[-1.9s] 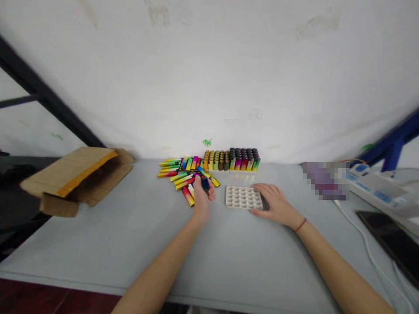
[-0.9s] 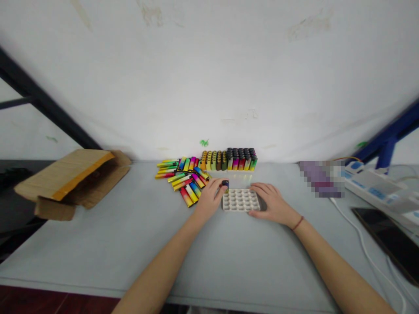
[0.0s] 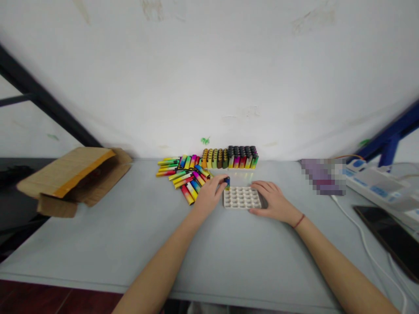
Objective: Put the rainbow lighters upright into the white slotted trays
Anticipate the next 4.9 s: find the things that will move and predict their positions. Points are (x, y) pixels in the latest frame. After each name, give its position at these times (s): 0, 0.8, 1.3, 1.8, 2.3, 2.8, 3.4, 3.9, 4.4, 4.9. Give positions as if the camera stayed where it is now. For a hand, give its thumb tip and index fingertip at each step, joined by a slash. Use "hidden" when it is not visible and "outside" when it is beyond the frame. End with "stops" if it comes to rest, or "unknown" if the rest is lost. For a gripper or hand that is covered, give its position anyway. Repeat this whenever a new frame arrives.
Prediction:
blue and yellow lighter: (227, 182) (255, 182) stops
blue and yellow lighter: (199, 179) (199, 179) (199, 179) (197, 169) (195, 169) (206, 175) (208, 171) (208, 174) (208, 178) (206, 178)
left hand: (225, 184)/(228, 178) (253, 183)/(257, 177) (255, 185)/(260, 179) (202, 173)/(204, 168) (196, 173)/(195, 165) (205, 165)/(208, 177) (215, 168)/(212, 171) unknown

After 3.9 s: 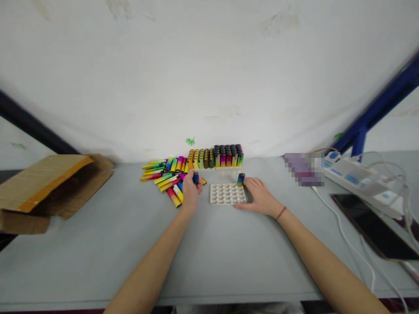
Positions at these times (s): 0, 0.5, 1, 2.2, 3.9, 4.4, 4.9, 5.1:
blue and yellow lighter: (193, 175) (193, 179) (192, 179) (237, 183) (240, 181) stops

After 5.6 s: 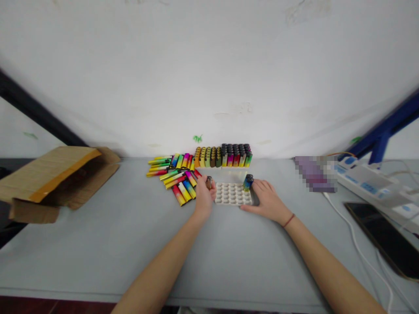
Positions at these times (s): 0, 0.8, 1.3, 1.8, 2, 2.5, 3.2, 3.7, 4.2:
white and yellow lighter: (209, 182) (212, 184) (240, 189) (243, 189) (244, 190) (248, 190) (249, 185) stops
left hand: (204, 175)/(211, 187) (208, 173)/(216, 184) (242, 190)/(245, 185) (246, 190)/(247, 184) (246, 190)/(247, 184) (242, 192)/(249, 184) (203, 180)/(201, 178) (204, 177)/(203, 174) (205, 167)/(202, 166)

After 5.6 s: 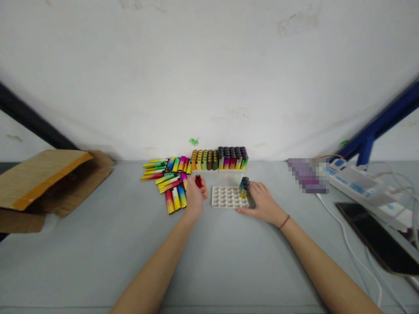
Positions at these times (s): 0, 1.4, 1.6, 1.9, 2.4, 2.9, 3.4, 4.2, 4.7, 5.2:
red and yellow lighter: (198, 181) (242, 197) (243, 198) (245, 198) (244, 198) (246, 195) stops
magenta and yellow lighter: (185, 181) (185, 181) (185, 181) (185, 181) (185, 181) (185, 181) (185, 181) (197, 185) (196, 176) (201, 181)
left hand: (196, 175)/(200, 184) (242, 198)/(245, 194) (243, 200)/(246, 194) (245, 203)/(249, 195) (244, 200)/(248, 195) (235, 194)/(239, 185) (185, 176)/(182, 177) (199, 184)/(196, 184) (202, 169)/(201, 173) (197, 169)/(202, 182)

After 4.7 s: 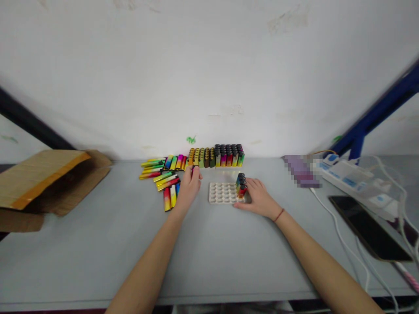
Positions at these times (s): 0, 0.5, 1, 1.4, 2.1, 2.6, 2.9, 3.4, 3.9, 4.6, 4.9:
magenta and yellow lighter: (192, 173) (197, 177) (196, 179) (194, 178) (197, 179) (231, 190) (237, 195) (239, 196) (243, 196) stops
blue and yellow lighter: (178, 188) (178, 188) (178, 188) (178, 188) (178, 188) (178, 188) (178, 188) (178, 188) (178, 188) (184, 189) (192, 182)
left hand: (199, 166)/(199, 171) (194, 167)/(199, 179) (195, 172)/(197, 183) (191, 169)/(196, 181) (192, 169)/(200, 180) (236, 193)/(236, 189) (240, 196)/(242, 191) (241, 199)/(240, 193) (227, 188)/(228, 180) (188, 187)/(183, 185) (191, 182)/(192, 186)

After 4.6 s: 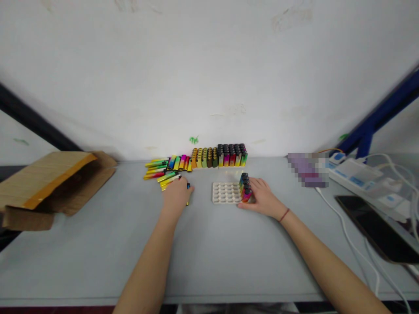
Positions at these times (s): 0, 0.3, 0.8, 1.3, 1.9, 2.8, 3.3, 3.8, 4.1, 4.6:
blue and yellow lighter: (188, 189) (196, 182) (200, 177) (203, 179) (200, 181) (199, 181) (221, 179) (232, 182) (235, 180) (237, 180)
left hand: (191, 187)/(187, 185) (194, 181)/(195, 186) (198, 164)/(204, 177) (200, 168)/(207, 179) (198, 176)/(202, 185) (196, 175)/(202, 182) (223, 179)/(224, 174) (233, 183)/(236, 177) (233, 181)/(237, 176) (217, 181)/(224, 172)

